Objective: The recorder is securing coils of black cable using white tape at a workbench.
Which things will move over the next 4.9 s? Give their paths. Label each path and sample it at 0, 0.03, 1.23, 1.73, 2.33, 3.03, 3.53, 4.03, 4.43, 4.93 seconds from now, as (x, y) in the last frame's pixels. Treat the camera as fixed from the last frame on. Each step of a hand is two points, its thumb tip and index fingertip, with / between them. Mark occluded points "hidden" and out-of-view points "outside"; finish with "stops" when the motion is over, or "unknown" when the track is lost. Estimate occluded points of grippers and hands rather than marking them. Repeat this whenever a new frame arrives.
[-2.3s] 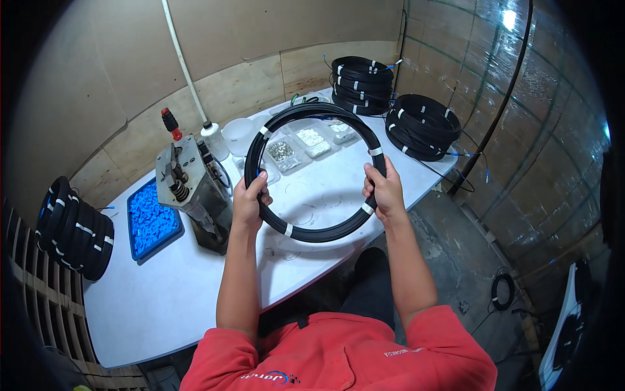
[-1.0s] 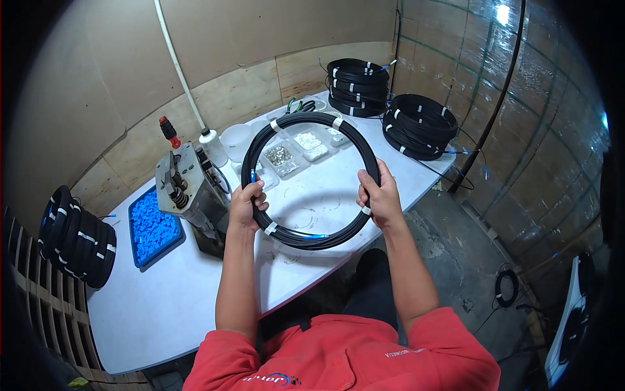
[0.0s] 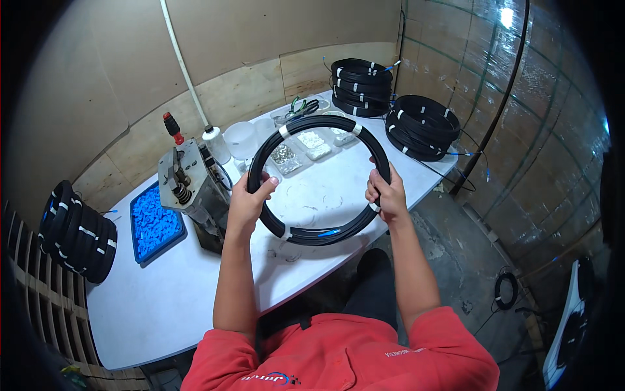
black cable coil with white tape: (318, 180) (319, 181) (311, 168) (313, 170) (314, 172) (317, 171) (327, 195) (314, 179) stops
left hand: (274, 179)/(268, 178) (276, 179)/(269, 178) (255, 168)/(254, 178) (258, 171)/(255, 181) (260, 171)/(258, 181) (263, 172)/(263, 179) (287, 182)/(282, 179) (265, 177)/(261, 180) (264, 174)/(258, 180) (262, 170)/(255, 181)
right hand: (371, 170)/(368, 162) (372, 169)/(369, 161) (368, 164)/(362, 152) (372, 166)/(364, 155) (375, 166)/(365, 159) (373, 164)/(367, 155) (352, 159)/(350, 156) (379, 157)/(364, 162) (365, 164)/(364, 158) (366, 168)/(365, 156)

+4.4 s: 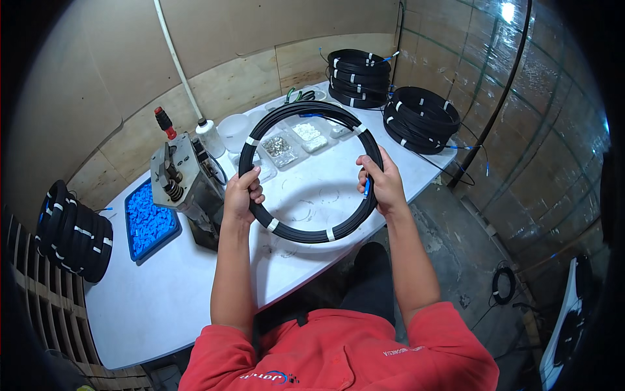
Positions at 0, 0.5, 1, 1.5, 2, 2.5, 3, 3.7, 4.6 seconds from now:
black cable coil with white tape: (311, 171) (310, 171) (310, 171) (310, 176) (311, 177) (315, 176) (330, 193) (307, 170) (310, 174)
left hand: (258, 168)/(252, 175) (256, 164)/(249, 176) (255, 165)/(249, 174) (256, 164)/(251, 174) (259, 167)/(255, 175) (263, 171)/(262, 178) (291, 180)/(286, 173) (254, 168)/(253, 173) (260, 170)/(258, 177)
right hand: (362, 157)/(361, 151) (363, 162)/(363, 149) (363, 161)/(362, 153) (367, 156)/(364, 162) (367, 161)/(363, 163) (368, 162)/(366, 154) (345, 156)/(331, 134) (364, 156)/(359, 151) (362, 165)/(361, 156)

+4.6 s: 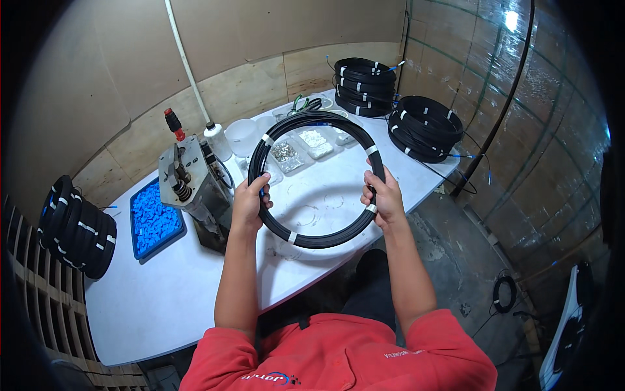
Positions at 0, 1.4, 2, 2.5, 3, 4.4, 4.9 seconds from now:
black cable coil with white tape: (316, 179) (315, 178) (314, 180) (318, 153) (321, 164) (319, 172) (319, 173)
left hand: (268, 174)/(265, 181) (266, 172)/(259, 182) (265, 166)/(263, 153) (221, 158)/(266, 172) (272, 175)/(272, 184) (270, 169)/(270, 177) (266, 168)/(271, 181)
right hand: (367, 172)/(366, 163) (371, 161)/(367, 152) (380, 162)/(377, 154) (387, 161)/(373, 156) (386, 161)/(375, 167) (382, 168)/(369, 169) unknown

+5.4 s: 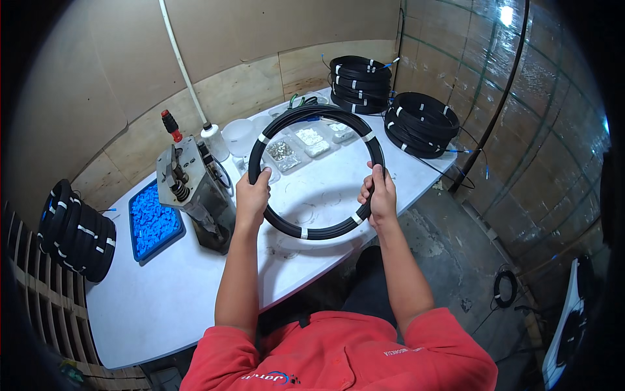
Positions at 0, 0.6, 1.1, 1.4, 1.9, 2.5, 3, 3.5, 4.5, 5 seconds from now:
black cable coil with white tape: (316, 172) (322, 173) (326, 196) (323, 185) (312, 180) (311, 186) (318, 182) (322, 185) (309, 177) (309, 180)
left hand: (267, 169)/(266, 178) (277, 170)/(273, 180) (287, 180)/(287, 159) (275, 177)/(273, 162) (265, 179)/(259, 175) (270, 174)/(261, 164) (270, 179)/(264, 167) (280, 174)/(269, 161) (259, 175)/(259, 180) (265, 174)/(263, 176)
right hand: (378, 165)/(367, 165) (371, 171)/(370, 164) (362, 168)/(358, 160) (382, 142)/(364, 147) (370, 158)/(365, 145) (370, 162)/(364, 167) (370, 162)/(368, 153) (359, 159)/(358, 138) (361, 156)/(357, 163) (364, 164)/(359, 162)

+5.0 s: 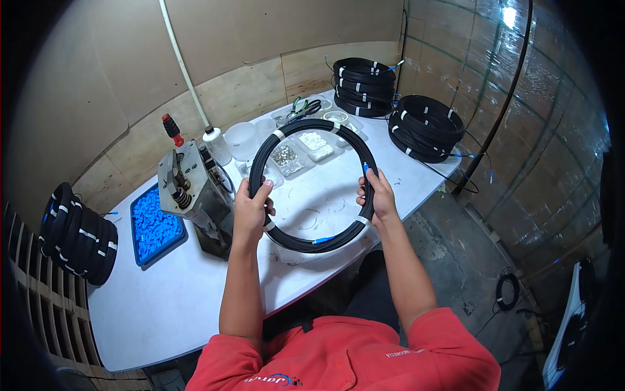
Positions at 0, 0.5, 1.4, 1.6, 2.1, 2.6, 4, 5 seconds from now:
black cable coil with white tape: (313, 186) (319, 187) (318, 176) (314, 180) (317, 180) (321, 167) (316, 185) (326, 190)
left hand: (268, 180)/(266, 181) (264, 182)/(266, 176) (271, 176)/(269, 181) (260, 177)/(259, 186) (255, 173)/(255, 167) (232, 167)/(259, 174) (263, 177)/(263, 181) (279, 188)/(272, 184)
right hand: (369, 170)/(364, 167) (368, 182)/(375, 154) (381, 151)/(367, 148) (369, 167)/(368, 157) (373, 166)/(379, 150) (386, 170)/(371, 159) (370, 171)/(368, 167) (387, 146)/(360, 144)

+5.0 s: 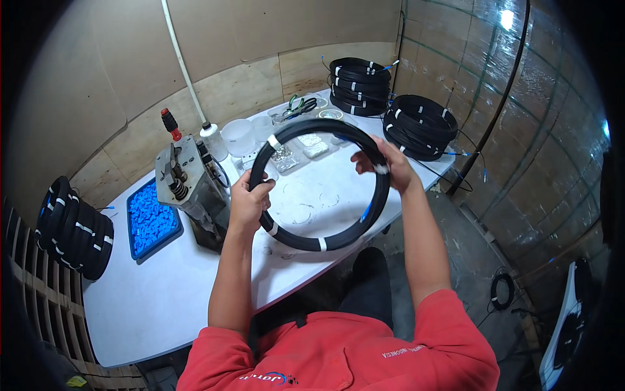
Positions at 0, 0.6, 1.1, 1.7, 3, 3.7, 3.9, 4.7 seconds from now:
black cable coil with white tape: (319, 185) (307, 175) (315, 183) (315, 173) (242, 222) (150, 327) (140, 330) (113, 318)
left hand: (273, 182)/(267, 178) (257, 173)/(254, 180) (249, 164)/(253, 154) (254, 169)/(261, 188) (170, 249)/(170, 243) (141, 366)/(123, 363) (134, 364)/(119, 362) (107, 346)/(101, 346)
right hand: (379, 142)/(353, 140) (369, 167)/(358, 172) (390, 161)/(370, 155) (368, 170)/(368, 172) (309, 174)/(296, 165) (170, 279)/(158, 264) (148, 288)/(140, 272) (111, 287)/(109, 277)

